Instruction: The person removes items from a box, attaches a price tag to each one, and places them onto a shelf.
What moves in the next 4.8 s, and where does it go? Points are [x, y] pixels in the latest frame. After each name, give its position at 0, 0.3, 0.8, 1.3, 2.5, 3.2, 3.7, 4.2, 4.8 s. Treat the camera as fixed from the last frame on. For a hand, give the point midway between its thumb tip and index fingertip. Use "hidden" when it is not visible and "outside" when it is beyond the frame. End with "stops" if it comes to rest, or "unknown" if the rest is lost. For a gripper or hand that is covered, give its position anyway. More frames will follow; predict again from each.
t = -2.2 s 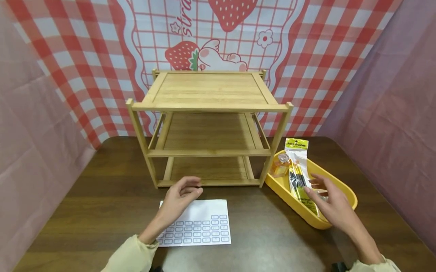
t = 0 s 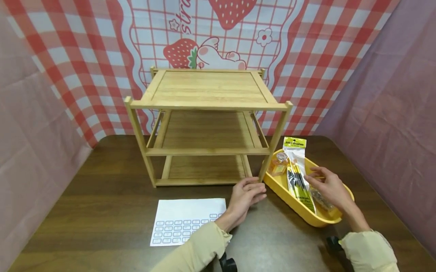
pack of artist paintbrushes: [297, 175] [297, 175] [297, 175] [297, 175] [297, 175] [298, 175] [298, 176] [300, 174] [305, 169]
left hand: [265, 182] [267, 180] [273, 180] [278, 182] stops

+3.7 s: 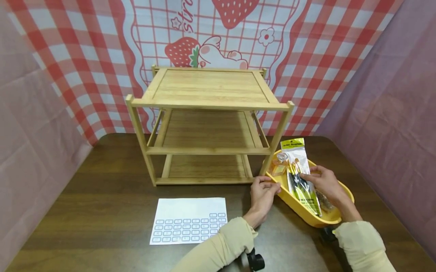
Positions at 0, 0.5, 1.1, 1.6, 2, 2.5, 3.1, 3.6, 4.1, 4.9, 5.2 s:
pack of artist paintbrushes: [298, 176] [300, 175] [305, 170] [312, 164] [320, 159] [319, 165] [299, 184] [279, 201] [267, 212] [260, 223] [260, 224]
left hand: [280, 181] [280, 181] [279, 181] [279, 181] [280, 183] [270, 182] [244, 181] [223, 179] [214, 179] [193, 179] [188, 179]
right hand: [306, 173] [307, 171] [312, 166] [320, 162] [329, 158] [327, 166] [307, 184] [288, 200] [275, 207] [267, 217] [267, 219]

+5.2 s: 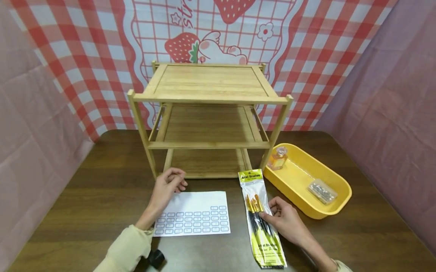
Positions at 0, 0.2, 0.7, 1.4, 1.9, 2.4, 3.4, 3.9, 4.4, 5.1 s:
white sheet of blue-bordered labels: [192, 213] [192, 213] [192, 213] [192, 213] [192, 213] [192, 213] [193, 213] [192, 209] [194, 206] [199, 206]
left hand: [189, 173] [186, 174] [181, 178] [173, 188] [170, 192] [169, 194] [169, 194] [168, 190] [169, 186] [178, 185]
right hand: [267, 211] [267, 212] [270, 206] [246, 197] [234, 196] [226, 196] [226, 195] [225, 189] [229, 186] [233, 185]

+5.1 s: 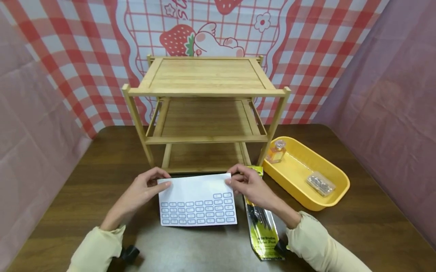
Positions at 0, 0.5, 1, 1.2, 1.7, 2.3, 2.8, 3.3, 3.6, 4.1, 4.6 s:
left hand: [176, 180] [203, 180] [215, 184] [215, 185] [215, 183] [215, 182] [216, 180] [216, 181] [216, 182] [218, 185] [218, 188]
right hand: [231, 179] [229, 181] [225, 182] [227, 180] [220, 193] [217, 194] [218, 194] [217, 197] [220, 197] stops

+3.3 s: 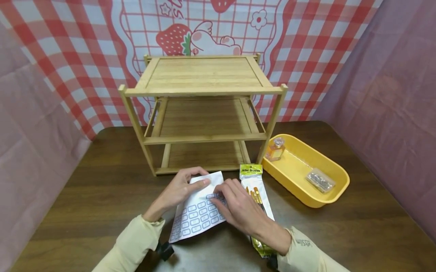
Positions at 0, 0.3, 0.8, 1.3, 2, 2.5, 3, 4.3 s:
white sheet of blue-bordered labels: [198, 207] [197, 207] [196, 207] [194, 207] [189, 210] stops
small blue-bordered price sticker: [211, 196] [211, 197] [212, 199] [213, 198] [220, 192] [221, 192] [225, 187] [237, 196]
left hand: [215, 180] [215, 181] [217, 184] [217, 187] [212, 192] [211, 190] [223, 184] [238, 192]
right hand: [216, 196] [219, 196] [220, 197] [222, 197] [229, 191] [230, 190] [234, 187] [245, 193]

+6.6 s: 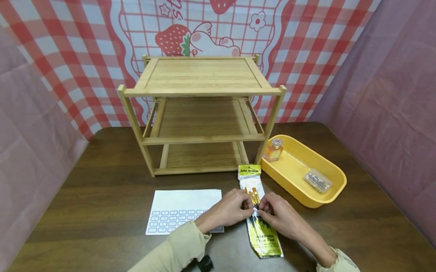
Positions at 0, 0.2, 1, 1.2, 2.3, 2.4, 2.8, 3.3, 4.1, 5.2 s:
pack of artist paintbrushes: [257, 209] [257, 209] [257, 209] [257, 209] [257, 209] [257, 208] [256, 201] [255, 198] [251, 194] [261, 181]
small blue-bordered price sticker: [255, 213] [255, 213] [256, 212] [256, 212] [256, 212] [256, 212] [254, 206] [251, 203] [247, 200] [256, 188]
left hand: [255, 210] [256, 210] [248, 201] [245, 197] [246, 197] [246, 196] [249, 187] [254, 183] [251, 180] [209, 170]
right hand: [263, 209] [262, 210] [266, 203] [268, 201] [270, 203] [271, 203] [271, 196] [267, 194] [256, 198] [265, 186]

